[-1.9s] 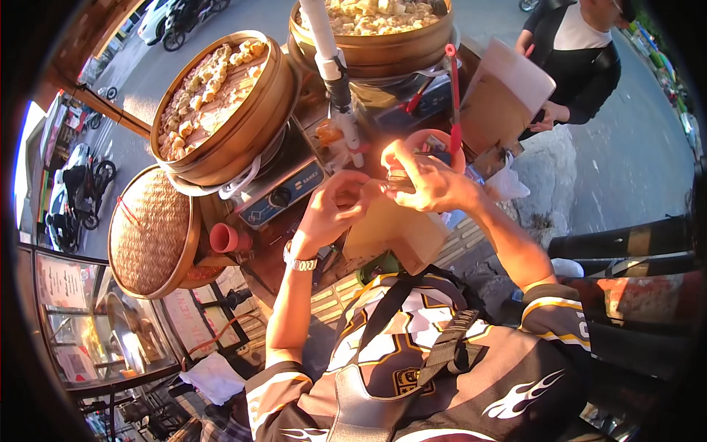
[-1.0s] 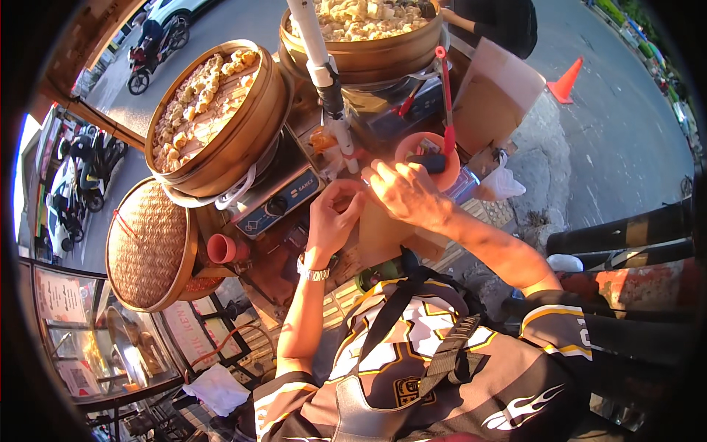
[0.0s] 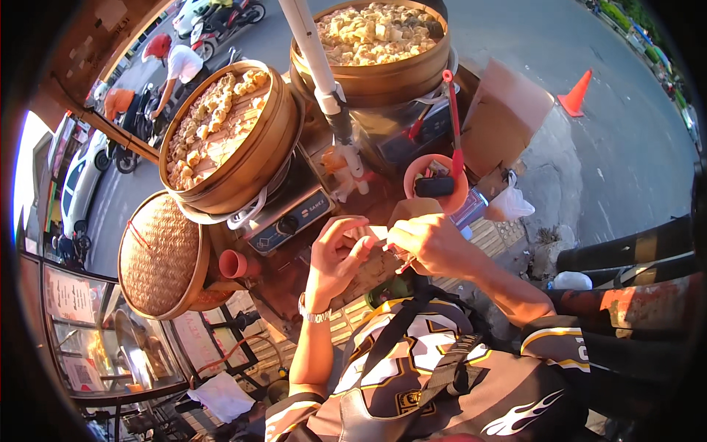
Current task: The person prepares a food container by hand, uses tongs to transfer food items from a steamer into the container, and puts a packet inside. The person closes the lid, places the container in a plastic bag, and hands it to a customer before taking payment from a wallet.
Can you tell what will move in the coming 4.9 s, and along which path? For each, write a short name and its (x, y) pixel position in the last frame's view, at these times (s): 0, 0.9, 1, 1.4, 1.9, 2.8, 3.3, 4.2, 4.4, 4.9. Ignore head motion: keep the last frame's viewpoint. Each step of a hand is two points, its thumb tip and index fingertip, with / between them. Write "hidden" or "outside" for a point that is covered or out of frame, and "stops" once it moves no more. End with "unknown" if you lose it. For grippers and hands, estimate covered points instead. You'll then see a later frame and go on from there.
brown paper clamshell food box: (400, 224) (379, 203) (378, 201) (381, 196) (380, 225) (331, 240) (322, 226) (368, 272) (366, 282) (367, 283)
red-tipped metal tongs: (454, 122) (454, 122) (454, 122) (454, 122) (454, 122) (454, 122) (480, 102) outside outside (443, 0)
small red stapler: (404, 261) (394, 232) (384, 240) (386, 246) (410, 175) (433, 185) (430, 173) stops
left hand: (368, 237)/(362, 220) (362, 266)/(358, 243) (362, 264)/(357, 240) (366, 259)/(364, 232) (352, 261)/(351, 239) (316, 275)/(300, 260) (308, 268)/(283, 254) (329, 267)/(327, 260) (342, 279)/(342, 272) (358, 292)/(357, 286)
right hand: (399, 252)/(398, 243) (399, 262)/(384, 229) (395, 269)/(376, 230) (387, 272)/(380, 242) (421, 186)/(408, 123) (428, 169)/(436, 155) (483, 102)/(480, 98) outside outside outside

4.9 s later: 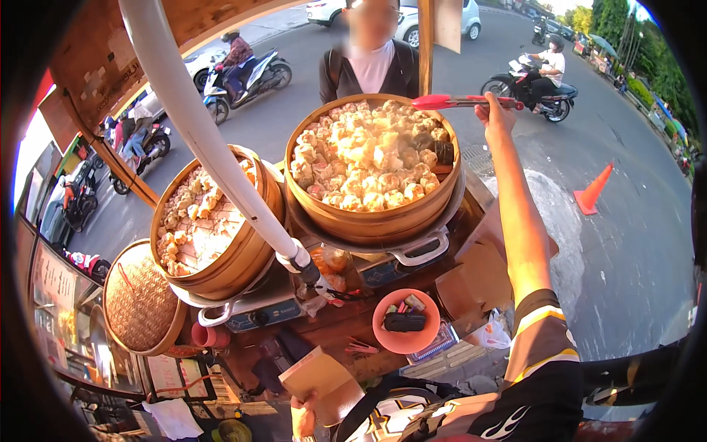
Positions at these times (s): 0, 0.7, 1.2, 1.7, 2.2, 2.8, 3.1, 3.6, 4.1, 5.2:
red-tipped metal tongs: (466, 102) (387, 72) (362, 78) (335, 102) (448, 146) (467, 154) (451, 128) (400, 108) (420, 106) (512, 121)
right hand: (486, 92)/(489, 96) (396, 52)/(401, 56) (373, 54)/(377, 59) (343, 75)/(349, 77) (479, 116)/(475, 125) (500, 136)/(495, 143) (482, 112)/(479, 117) (421, 86)/(420, 91) (445, 88)/(444, 94) (540, 107)/(543, 116)

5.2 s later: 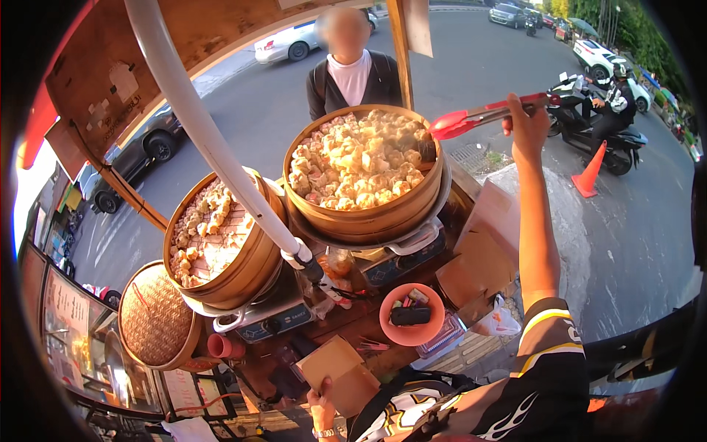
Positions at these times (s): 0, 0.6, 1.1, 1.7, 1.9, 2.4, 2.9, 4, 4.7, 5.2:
brown paper clamshell food box: (338, 375) (335, 371) (317, 367) (313, 358) (319, 353) (333, 351) (331, 348) (318, 357) (315, 357) (309, 361)
red-tipped metal tongs: (489, 113) (487, 290) (406, 376) (479, 308) (498, 273) (509, 174) (426, 85) (394, 78) (218, 169) (241, 129)
left hand: (326, 377)/(331, 378) (323, 373)/(326, 373) (302, 366)/(309, 366) (297, 360)/(298, 353) (304, 356)/(308, 351) (319, 355)/(321, 350) (318, 352)/(319, 348) (304, 360)/(309, 359) (305, 363)/(310, 362) (297, 367)/(302, 363)
right hand: (511, 95)/(516, 103) (525, 253)/(511, 245) (428, 360)/(441, 353) (532, 312)/(529, 304) (548, 271)/(543, 267) (555, 171)/(553, 168) (427, 68)/(437, 73) (399, 58)/(406, 61) (211, 158)/(220, 154) (241, 99)/(256, 97)

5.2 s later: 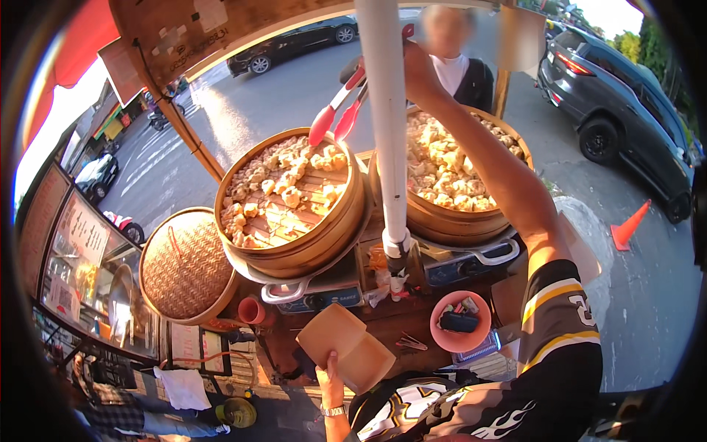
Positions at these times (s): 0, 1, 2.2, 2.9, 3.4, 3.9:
brown paper clamshell food box: (345, 347) (357, 340) (356, 344) (351, 346) (336, 360) (353, 354)
red-tipped metal tongs: (353, 94) (502, 136) (490, 138) (345, 122) (265, 153) (508, 104)
left hand: (332, 352)/(335, 348) (344, 343)/(345, 339) (343, 345)/(347, 344) (337, 352)/(343, 350) (323, 365)/(323, 361) (339, 357)/(341, 352)
right hand: (364, 62)/(377, 66) (505, 111)/(518, 114) (505, 116)/(508, 116) (368, 81)/(372, 85) (259, 140)/(275, 128) (515, 84)/(526, 89)

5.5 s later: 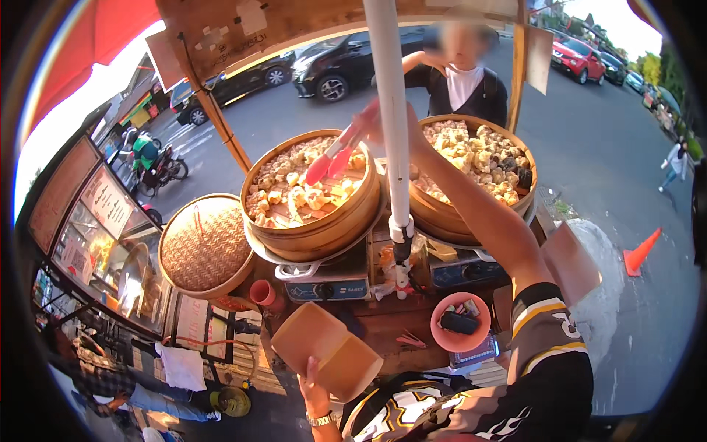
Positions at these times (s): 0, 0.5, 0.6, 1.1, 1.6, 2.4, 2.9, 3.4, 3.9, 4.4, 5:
brown paper clamshell food box: (326, 350) (265, 305) (260, 296) (250, 289) (262, 285) (261, 284) (265, 297) stops
red-tipped metal tongs: (345, 144) (579, 278) (504, 286) (267, 257) (266, 263) (264, 262) (342, 233) (332, 196) (329, 134) (329, 131) (281, 145)
left hand: (310, 359)/(311, 349) (247, 315)/(254, 306) (243, 308)/(249, 298) (230, 296)/(241, 290) (247, 299)/(247, 287) (253, 298)/(244, 283) (258, 312)/(249, 292) (257, 310)/(247, 293) (256, 308)/(247, 291) (256, 313)/(250, 296) (259, 314)/(252, 295)
right hand: (357, 121)/(367, 118) (645, 268)/(640, 259) (572, 304)/(586, 282) (268, 293)/(254, 277) (248, 309)/(254, 291) (261, 302)/(250, 282) (348, 251)/(377, 247) (345, 203)/(359, 204) (331, 125)/(342, 128) (329, 118)/(337, 123) (282, 135)/(288, 139)

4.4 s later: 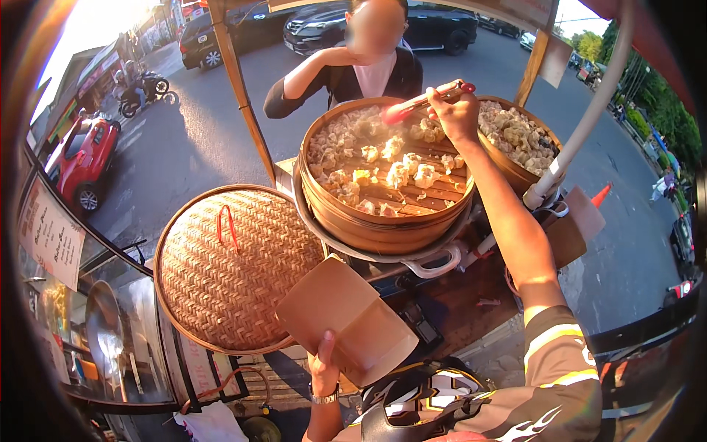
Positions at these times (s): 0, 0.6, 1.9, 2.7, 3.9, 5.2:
brown paper clamshell food box: (347, 320) (349, 319) (354, 318) (355, 315) (355, 316) (329, 281)
red-tipped metal tongs: (425, 102) (385, 111) (419, 153) (499, 177) (398, 142) (415, 197)
left hand: (338, 342)/(321, 324) (345, 341)/(327, 321) (346, 338)/(332, 320) (341, 334)/(333, 319) (346, 335)/(330, 314) (309, 298)/(316, 285)
right hand: (430, 88)/(435, 94) (394, 99)/(397, 105) (445, 129)/(445, 135) (530, 161)/(533, 165) (408, 130)/(409, 139) (445, 173)/(452, 164)

